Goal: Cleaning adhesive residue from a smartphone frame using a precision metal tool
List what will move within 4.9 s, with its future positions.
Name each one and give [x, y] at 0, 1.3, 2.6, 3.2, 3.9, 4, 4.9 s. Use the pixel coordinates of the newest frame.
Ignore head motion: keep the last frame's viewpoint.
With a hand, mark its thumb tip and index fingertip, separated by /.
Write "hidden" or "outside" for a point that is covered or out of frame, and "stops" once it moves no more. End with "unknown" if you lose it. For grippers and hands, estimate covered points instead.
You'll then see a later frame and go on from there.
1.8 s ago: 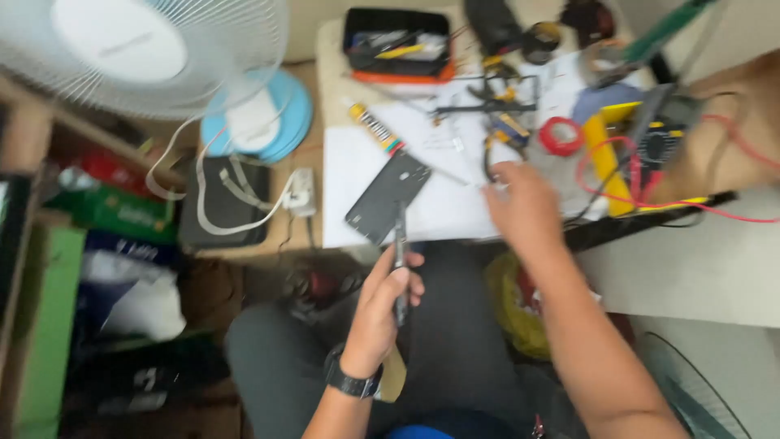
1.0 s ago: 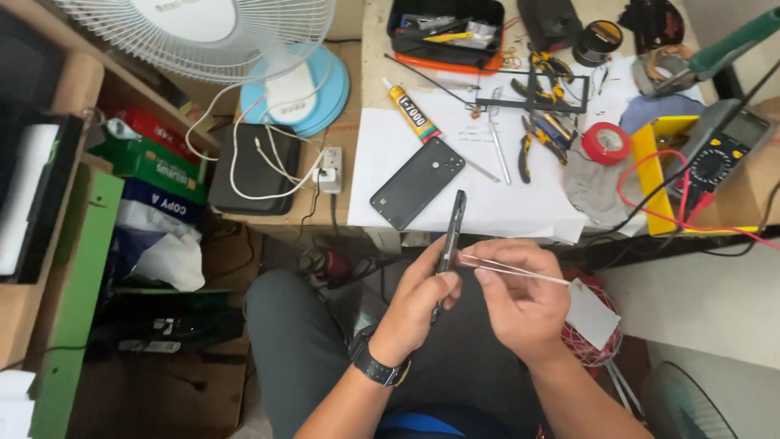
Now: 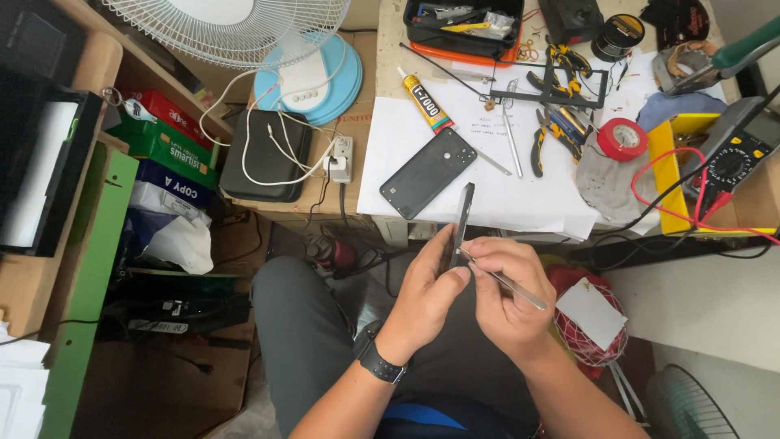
opened black smartphone: [459, 238] [458, 241] [455, 249] [448, 247] [421, 256] stops
metal tweezers: [505, 280] [518, 252] [512, 242] [501, 246] [506, 231] [504, 229] [500, 163]
left hand: [462, 272]/[451, 225] [463, 274]/[457, 234] [460, 273]/[471, 243] [453, 265]/[460, 242] [429, 280]/[451, 233] [429, 285]/[453, 238] [424, 259]/[453, 248]
right hand: [476, 259]/[478, 262] [488, 245]/[493, 245] [481, 241]/[492, 232] [470, 245]/[481, 240] [489, 235]/[492, 229] [487, 236]/[486, 232] [495, 184]/[510, 167]

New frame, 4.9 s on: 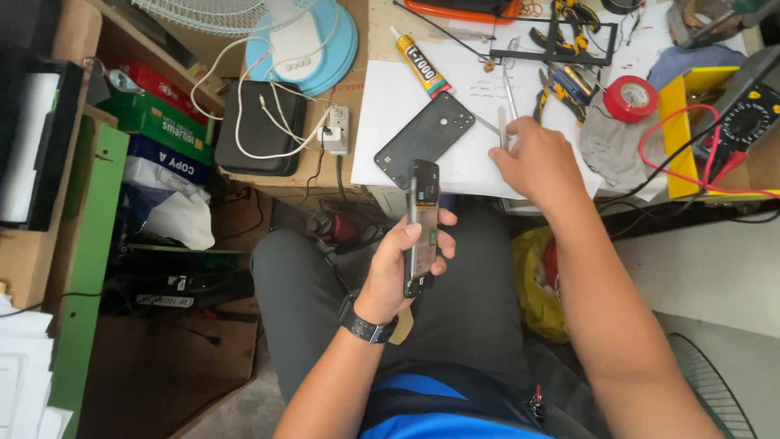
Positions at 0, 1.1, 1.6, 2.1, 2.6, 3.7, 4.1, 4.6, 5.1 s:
silver precision craft knife: [509, 95] [530, 205] [486, 217] [474, 240] [470, 246] [472, 242] stops
left hand: [420, 228]/[450, 217] [404, 212]/[444, 212] [404, 208]/[415, 200] [411, 210]/[411, 197] [411, 213]/[402, 193] [411, 212]/[402, 197] stops
right hand: [496, 151]/[512, 133] [549, 210]/[526, 201] [469, 217]/[462, 207] [434, 230]/[446, 226] stops

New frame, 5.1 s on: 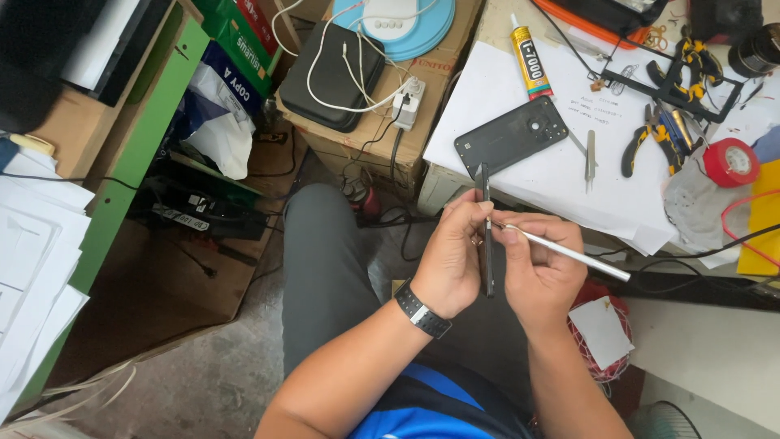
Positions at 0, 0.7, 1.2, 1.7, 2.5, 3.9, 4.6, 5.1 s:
silver precision craft knife: [562, 250] [560, 247] [562, 247] [565, 250] [696, 137] [687, 235] [669, 274] [645, 281]
left hand: [491, 204]/[476, 192] [493, 204]/[475, 193] [493, 205]/[474, 194] [494, 204]/[476, 194] [507, 213]/[497, 204] [505, 223]/[508, 202] [504, 218]/[509, 197] [499, 222]/[504, 196]
right hand: [510, 225]/[519, 230] [511, 225]/[519, 229] [511, 223]/[520, 228] [511, 223]/[521, 227] [607, 176]/[620, 172] [539, 235]/[549, 234] [527, 239]/[536, 238] [526, 239]/[530, 239]

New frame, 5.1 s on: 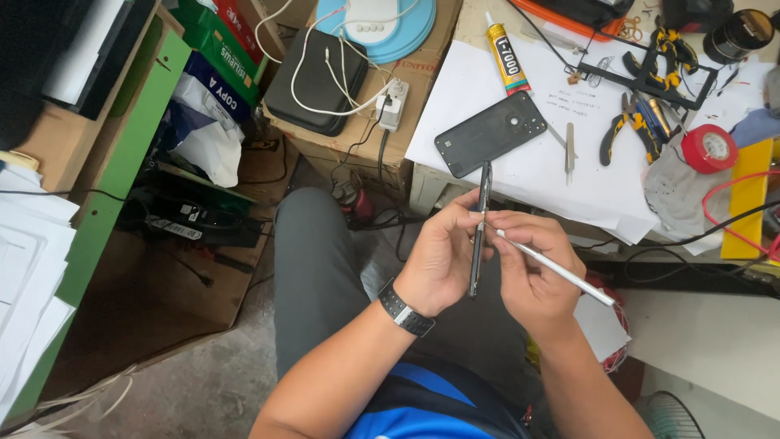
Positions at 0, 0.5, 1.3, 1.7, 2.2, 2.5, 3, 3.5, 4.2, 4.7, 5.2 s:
metal tweezers: [569, 151] [569, 151] [569, 151] [569, 151] [569, 151] [569, 151] [596, 118] [563, 229] [533, 266] [537, 254] [541, 256]
silver precision craft knife: [550, 265] [551, 263] [550, 261] [596, 209] [608, 114] [610, 134] stops
left hand: [480, 219]/[486, 193] [477, 221]/[483, 195] [473, 217]/[480, 193] [467, 219]/[477, 200] [497, 240]/[475, 182] [495, 240]/[466, 174] [474, 225]/[466, 180] [478, 223]/[472, 192] [482, 232]/[469, 185] [479, 237]/[471, 189] [479, 237]/[483, 182]
right hand: [503, 234]/[508, 234] [502, 234]/[507, 234] [500, 236]/[506, 237] [546, 208]/[544, 209] [588, 152]/[608, 140] [582, 143]/[587, 132] [599, 137]/[611, 110] [536, 228]/[563, 222] [508, 251]/[523, 253] [516, 245]/[531, 244] [517, 252]/[540, 247]

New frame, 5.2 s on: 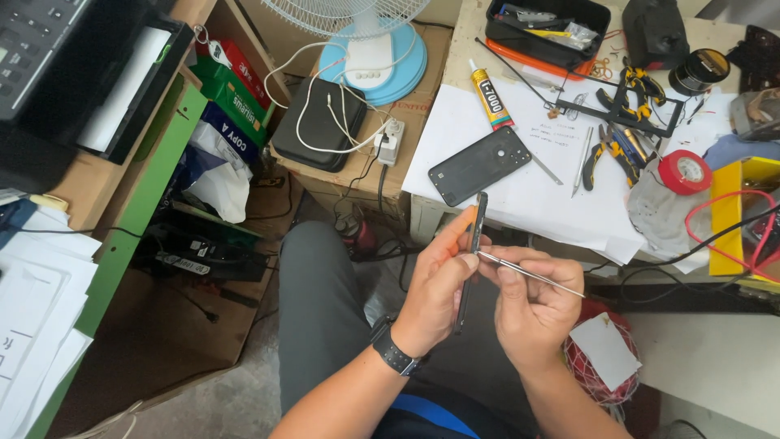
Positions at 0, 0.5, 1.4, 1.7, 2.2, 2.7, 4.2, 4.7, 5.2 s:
metal tweezers: [530, 273] [530, 276] [521, 289] [523, 291] [524, 287] [516, 287] [514, 288] [526, 278] [553, 251]
right hand: [508, 270]/[529, 265] [507, 273]/[530, 267] [501, 280]/[521, 281] [501, 282]/[522, 281] [503, 277]/[522, 278] [492, 268]/[504, 274] [492, 269]/[501, 275] [501, 263]/[515, 265] [532, 248]/[536, 242]

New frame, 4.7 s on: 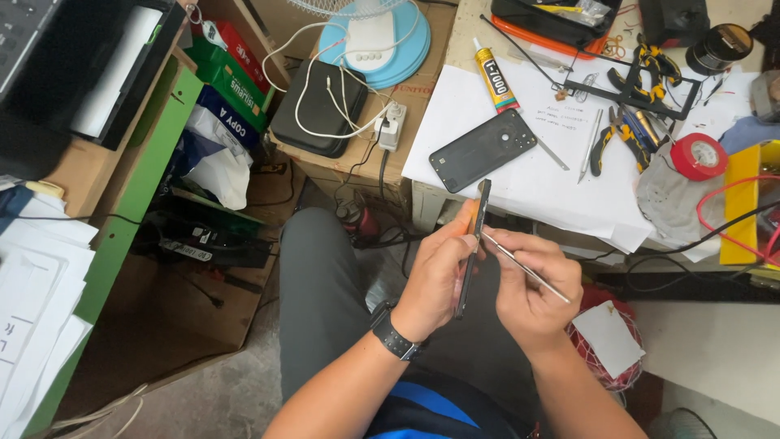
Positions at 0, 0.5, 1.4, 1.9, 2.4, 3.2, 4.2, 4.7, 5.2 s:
metal tweezers: [525, 267] [554, 239] [523, 252] [554, 218] [555, 198] [559, 199] [544, 245] [541, 236] [538, 236]
left hand: [474, 242]/[469, 205] [472, 241]/[470, 206] [469, 223]/[465, 188] [452, 196]/[481, 195] [509, 217]/[514, 215] [504, 216]/[506, 219] [503, 206]/[504, 208] [500, 208]/[506, 211] [499, 210]/[503, 215]
right hand: [501, 251]/[515, 254] [533, 235]/[537, 230] [508, 234]/[503, 233] [518, 221]/[512, 222] [527, 220]/[518, 217] [534, 201]/[522, 202] [521, 225]/[536, 224] [516, 214]/[528, 220] [515, 214]/[524, 218]

